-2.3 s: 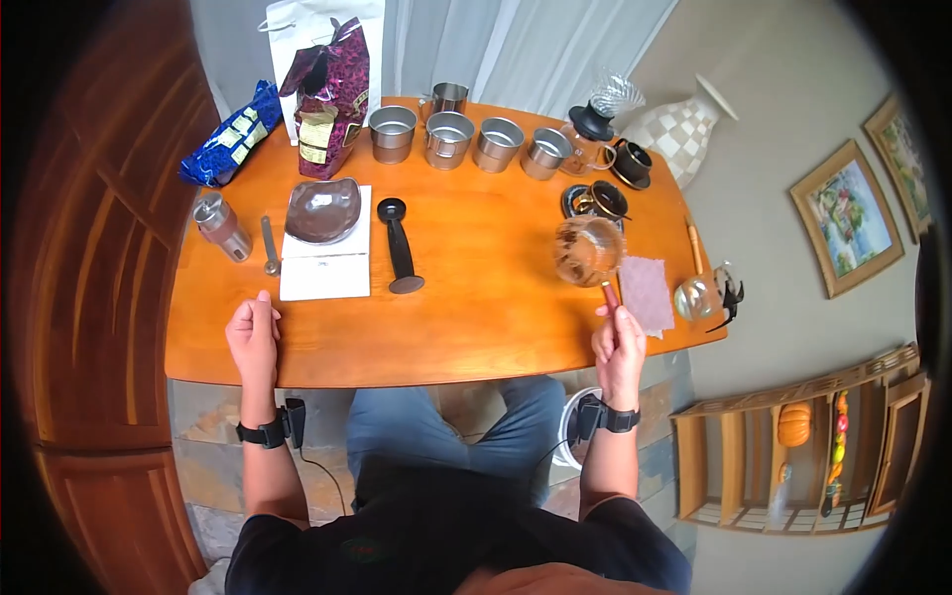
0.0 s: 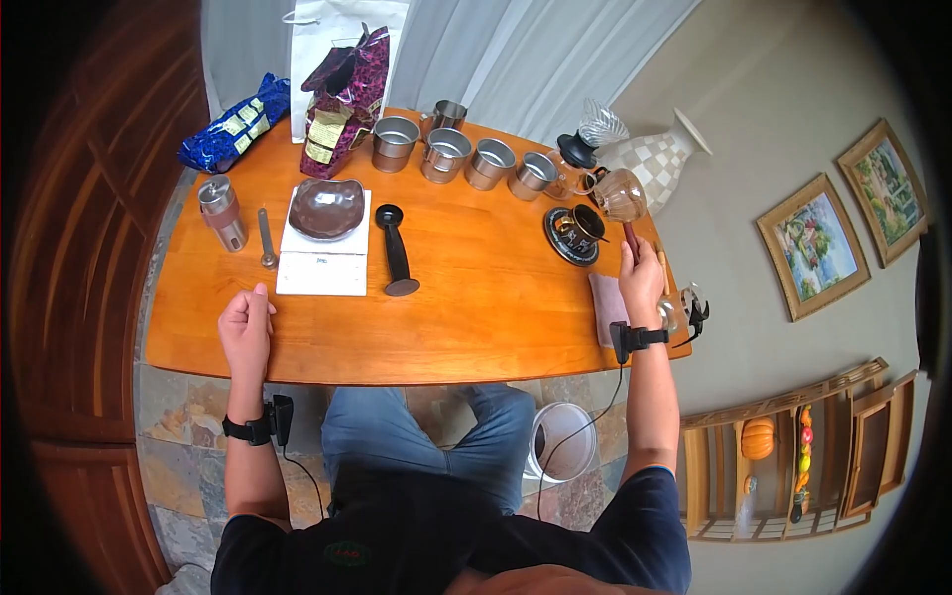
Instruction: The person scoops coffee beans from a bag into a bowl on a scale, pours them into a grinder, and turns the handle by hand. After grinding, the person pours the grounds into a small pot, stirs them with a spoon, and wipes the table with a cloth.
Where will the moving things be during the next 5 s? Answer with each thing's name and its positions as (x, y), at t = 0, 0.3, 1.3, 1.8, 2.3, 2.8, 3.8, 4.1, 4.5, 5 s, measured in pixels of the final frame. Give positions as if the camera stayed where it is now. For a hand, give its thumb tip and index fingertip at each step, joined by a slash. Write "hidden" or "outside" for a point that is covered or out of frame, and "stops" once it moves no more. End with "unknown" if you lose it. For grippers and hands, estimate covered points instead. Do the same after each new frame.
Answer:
glass pot with red-brown handle: (620, 196) (625, 199) (489, 237) (483, 223) stops
small metal stirring spoon: (601, 237) (601, 237) (601, 237) (601, 237) (601, 237) (595, 237) (590, 211) (594, 211) (602, 229) (596, 224)
right hand: (627, 244)/(635, 239) (629, 241)/(633, 241) (526, 271)/(509, 281) (521, 252)/(496, 268) (611, 250)/(619, 257) (601, 240)/(608, 241) (592, 208)/(597, 210) (595, 211)/(600, 212) (614, 226)/(619, 227) (604, 222)/(609, 224)

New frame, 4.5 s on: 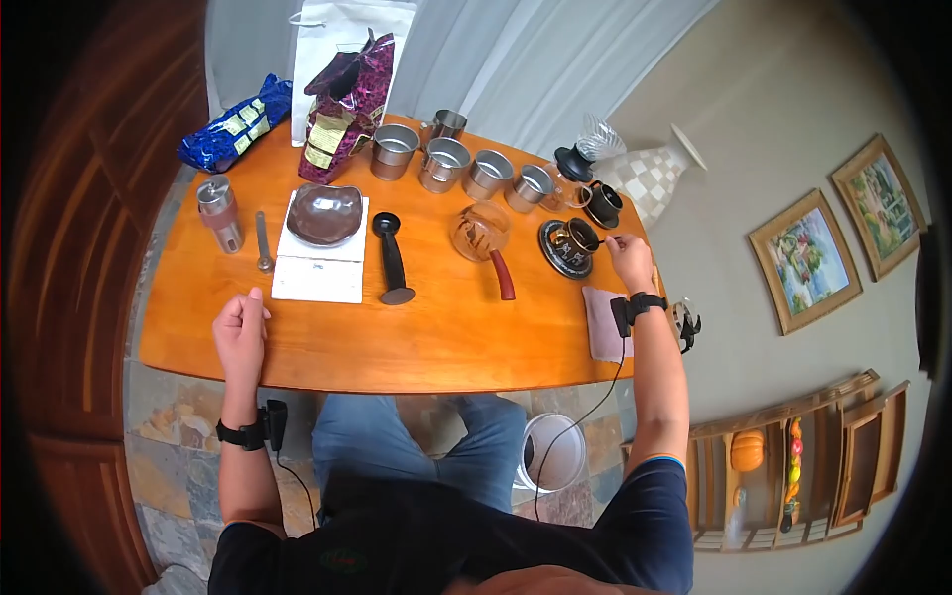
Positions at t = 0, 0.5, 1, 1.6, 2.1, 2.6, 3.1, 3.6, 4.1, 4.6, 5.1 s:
right hand: (609, 240)/(613, 241) (599, 236)/(604, 238) (594, 230)/(598, 230) (596, 233)/(600, 234) (594, 237)/(597, 240) (597, 239)/(603, 243) (597, 235)/(603, 240) (591, 230)/(595, 231) (589, 231)/(593, 234) (603, 243)/(610, 247) (595, 234)/(599, 236)

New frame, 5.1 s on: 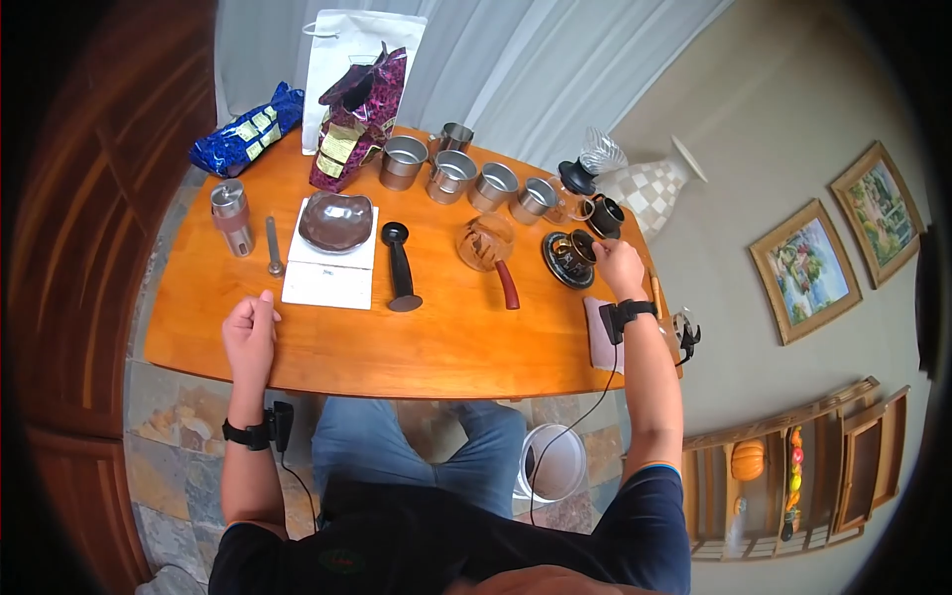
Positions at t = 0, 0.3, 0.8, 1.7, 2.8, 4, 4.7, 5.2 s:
left hand: (265, 292)/(271, 320) (265, 292)/(271, 322) (266, 292)/(271, 321) (266, 292)/(271, 321) (267, 286)/(271, 317) (249, 311)/(238, 335) stops

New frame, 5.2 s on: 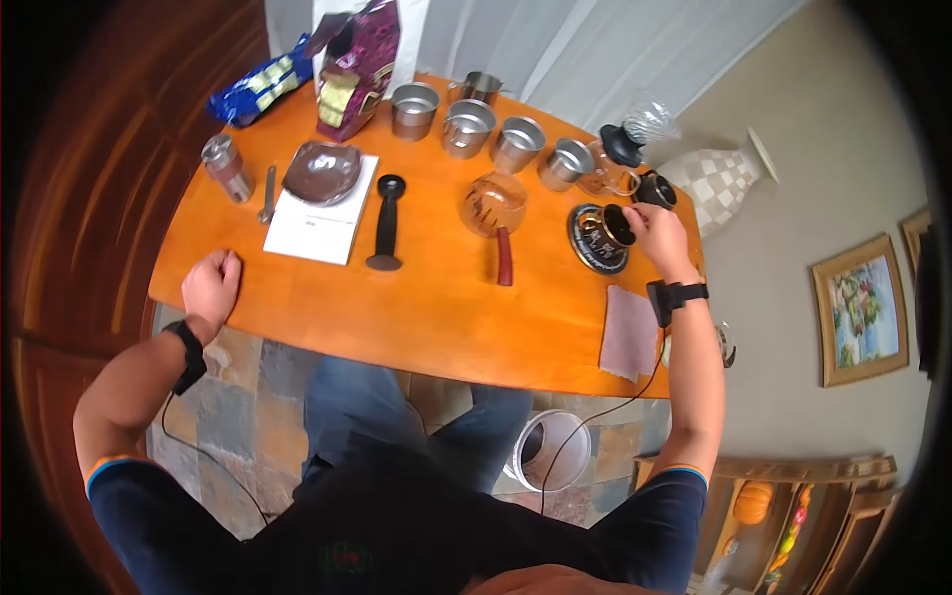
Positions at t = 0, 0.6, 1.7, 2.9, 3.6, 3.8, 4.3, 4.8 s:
right hand: (628, 210)/(631, 213) (640, 226)/(642, 229) (628, 220)/(630, 225) (637, 217)/(640, 220) (627, 214)/(631, 227) (623, 210)/(626, 222) (644, 224)/(648, 230) (628, 211)/(630, 217)

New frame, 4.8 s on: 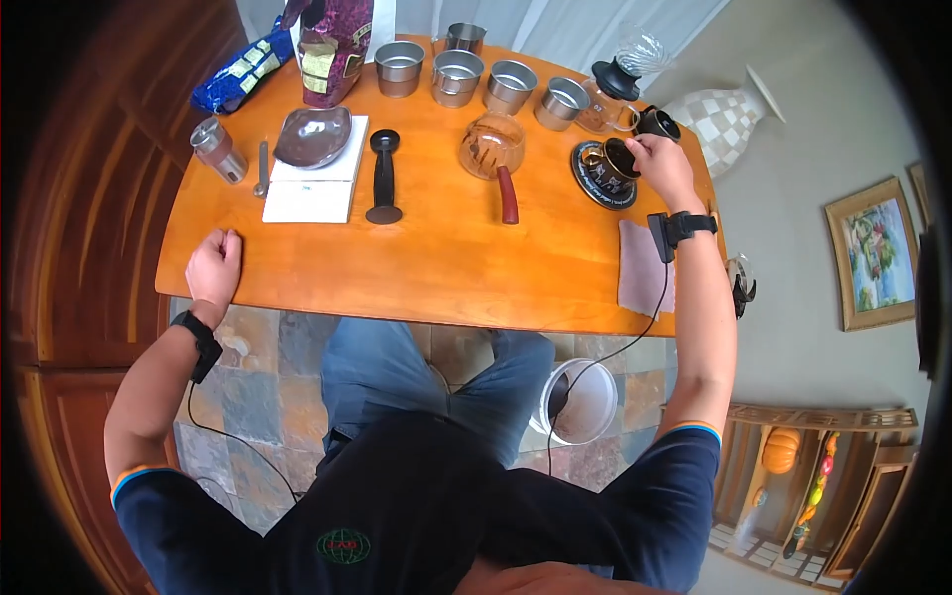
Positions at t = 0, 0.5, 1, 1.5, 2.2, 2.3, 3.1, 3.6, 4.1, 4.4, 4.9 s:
right hand: (630, 142)/(633, 148) (637, 151)/(639, 160) (639, 149)/(642, 158) (634, 146)/(640, 155) (630, 148)/(635, 156) (630, 148)/(635, 155) (643, 154)/(645, 155) (641, 162)/(643, 165) (633, 160)/(635, 167) (643, 164)/(648, 174) (640, 158)/(645, 166)

